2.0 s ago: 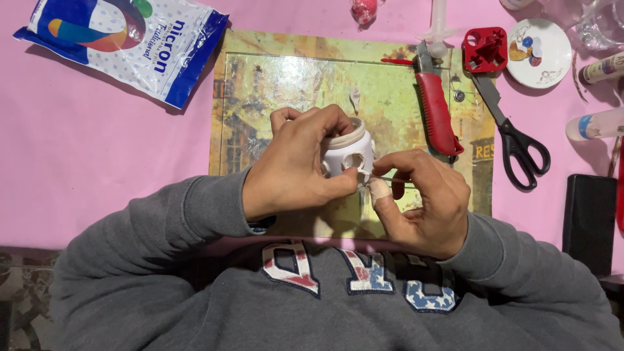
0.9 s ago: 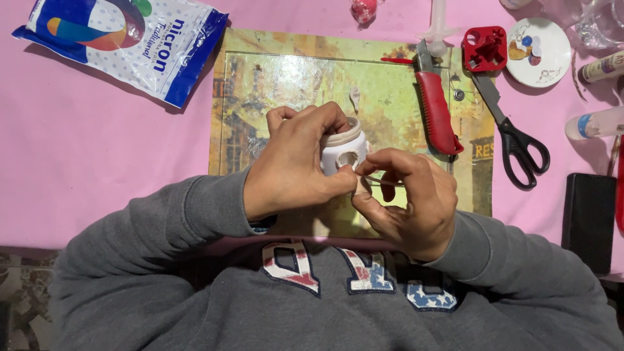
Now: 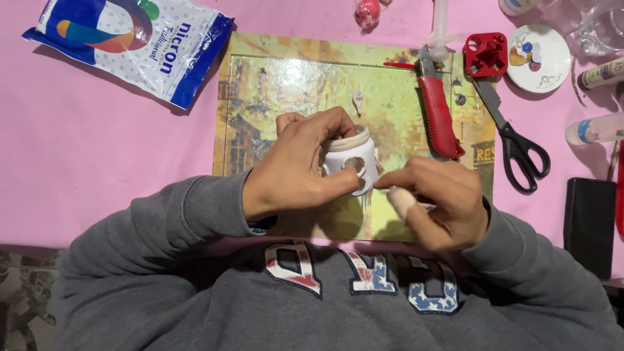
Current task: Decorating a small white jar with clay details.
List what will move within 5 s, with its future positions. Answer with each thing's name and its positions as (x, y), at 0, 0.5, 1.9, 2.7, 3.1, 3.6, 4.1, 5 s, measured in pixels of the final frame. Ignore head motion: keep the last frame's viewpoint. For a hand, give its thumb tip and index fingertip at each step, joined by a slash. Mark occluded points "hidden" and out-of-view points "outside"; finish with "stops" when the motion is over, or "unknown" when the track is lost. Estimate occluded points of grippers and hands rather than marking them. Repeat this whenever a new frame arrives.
thin white clay strip: (388, 189) (368, 185) (435, 191) (390, 179) (376, 178) (368, 174) (367, 176) (376, 185)
right hand: (397, 194)/(378, 182) (372, 186)/(365, 172) (408, 186)/(403, 171) (398, 179)/(393, 177) (392, 178)/(381, 173) (371, 175)/(377, 171) (367, 175)/(379, 176) (379, 183)/(382, 183)

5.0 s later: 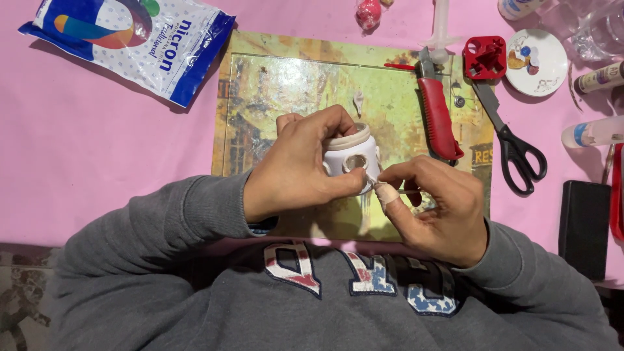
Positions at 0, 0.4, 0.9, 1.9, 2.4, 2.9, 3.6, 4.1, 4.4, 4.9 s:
thin white clay strip: (378, 185) (379, 191) (379, 188) (373, 184) (364, 181) (364, 178) (360, 175) (363, 175) stops
left hand: (361, 173)/(349, 148) (361, 174)/(350, 149) (361, 170)/(349, 146) (358, 160)/(344, 139) (359, 160)/(345, 139) (359, 163)/(346, 141) (358, 166)/(349, 143) (362, 177)/(351, 144) (364, 181)/(351, 144) (359, 174)/(350, 144)
right hand: (382, 183)/(384, 183) (379, 189)/(375, 187) (379, 196)/(377, 180) (374, 200)/(378, 188) (367, 208)/(362, 193) (377, 198)/(357, 192) (378, 167)/(362, 165) (375, 172)/(367, 162) (381, 175)/(379, 175) (374, 178)/(374, 177)

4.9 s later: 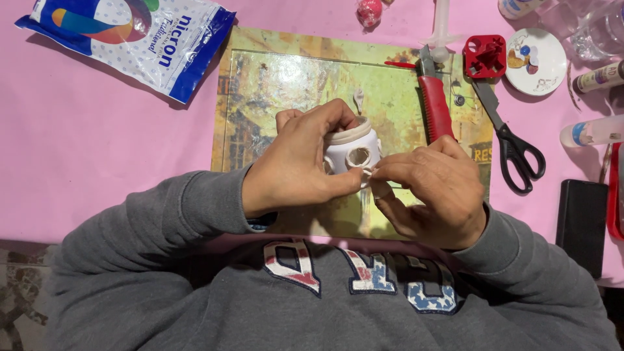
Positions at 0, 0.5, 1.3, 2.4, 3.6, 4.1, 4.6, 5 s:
left hand: (360, 173)/(351, 143) (362, 168)/(350, 139) (360, 172)/(350, 145) (356, 172)/(345, 147) (357, 168)/(344, 143) (360, 165)/(347, 139) (353, 151)/(341, 135) (352, 158)/(343, 138)
right hand: (376, 177)/(375, 175) (376, 192)/(379, 180) (384, 179)/(392, 169) (368, 180)/(371, 169) (389, 150)/(385, 142) (412, 192)/(417, 184) (404, 168)/(398, 179) (409, 215)/(384, 178)

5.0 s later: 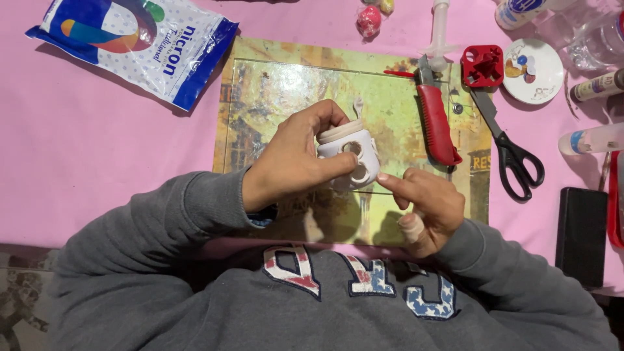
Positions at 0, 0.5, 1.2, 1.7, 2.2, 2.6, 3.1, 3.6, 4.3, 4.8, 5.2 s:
left hand: (351, 159)/(342, 139) (353, 159)/(342, 141) (355, 163)/(346, 141) (355, 156)/(341, 140) (351, 154)/(342, 141) (348, 155)/(346, 139) (354, 163)/(348, 140) (359, 179)/(350, 143) (353, 169)/(347, 149) stops
right hand: (407, 215)/(383, 178) (390, 222)/(373, 176) (411, 214)/(399, 186) (362, 193)/(402, 177) (366, 195)/(399, 174) (365, 199)/(385, 178) (393, 195)/(405, 176) (407, 197)/(413, 176) (384, 195)/(402, 177) (375, 191)/(399, 172) (386, 193)/(394, 170)

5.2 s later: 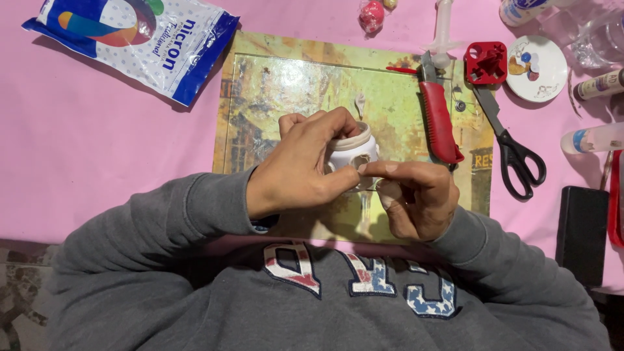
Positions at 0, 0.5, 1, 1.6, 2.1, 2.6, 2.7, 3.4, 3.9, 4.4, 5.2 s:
small white jar: (352, 158) (351, 160) (350, 168) (353, 172) (355, 174) (354, 174) (354, 174) (354, 175) (352, 173) (355, 165) (355, 156)
thin white clay strip: (365, 181) (362, 183) (357, 188) (362, 192) (363, 194) (361, 194) (361, 194) (362, 195) (362, 193) (368, 184) (374, 168)
left hand: (355, 170)/(349, 150) (353, 167)/(351, 148) (354, 166)/(354, 151) (355, 184)/(362, 157) (351, 181)/(361, 159) (349, 180)/(357, 159) (349, 180)/(358, 160) (355, 172)/(359, 157) (359, 161)/(358, 159) (356, 152)/(356, 153) (352, 144)/(358, 140)
right hand: (388, 192)/(396, 169) (407, 193)/(409, 174) (414, 186)/(410, 171) (409, 195)/(394, 182) (419, 198)/(401, 179) (427, 198)/(403, 182) (432, 195)/(404, 180) (417, 188)/(393, 167) (422, 188)/(400, 168) (400, 205)/(381, 177) (436, 197)/(418, 170)

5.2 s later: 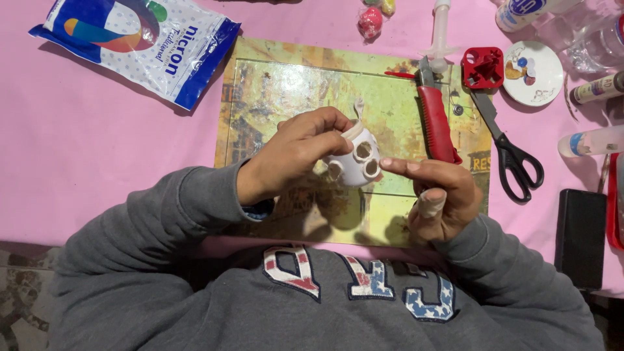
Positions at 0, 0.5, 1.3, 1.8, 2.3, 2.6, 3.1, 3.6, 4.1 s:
small white jar: (353, 157) (351, 156) (349, 151) (349, 136) (354, 137) (355, 140) (353, 144) (346, 151) (348, 155)
thin white clay strip: (371, 169) (371, 167) (373, 154) (369, 144) (373, 149) (371, 154) (368, 158) (356, 166) (358, 172)
left hand: (349, 145)/(356, 142) (349, 136)/(356, 137) (338, 121)/(339, 131) (346, 128)/(352, 124) (350, 131)/(357, 124) (350, 130)/(355, 125) (345, 129)/(353, 126) (341, 122)/(349, 125) (343, 126)/(350, 130)
right hand: (432, 196)/(414, 170) (427, 179)/(397, 157) (431, 193)/(411, 169) (432, 189)/(403, 165) (411, 197)/(388, 166) (439, 185)/(407, 159) (433, 184)/(412, 164) (391, 185)/(393, 167) (390, 200)/(376, 174)

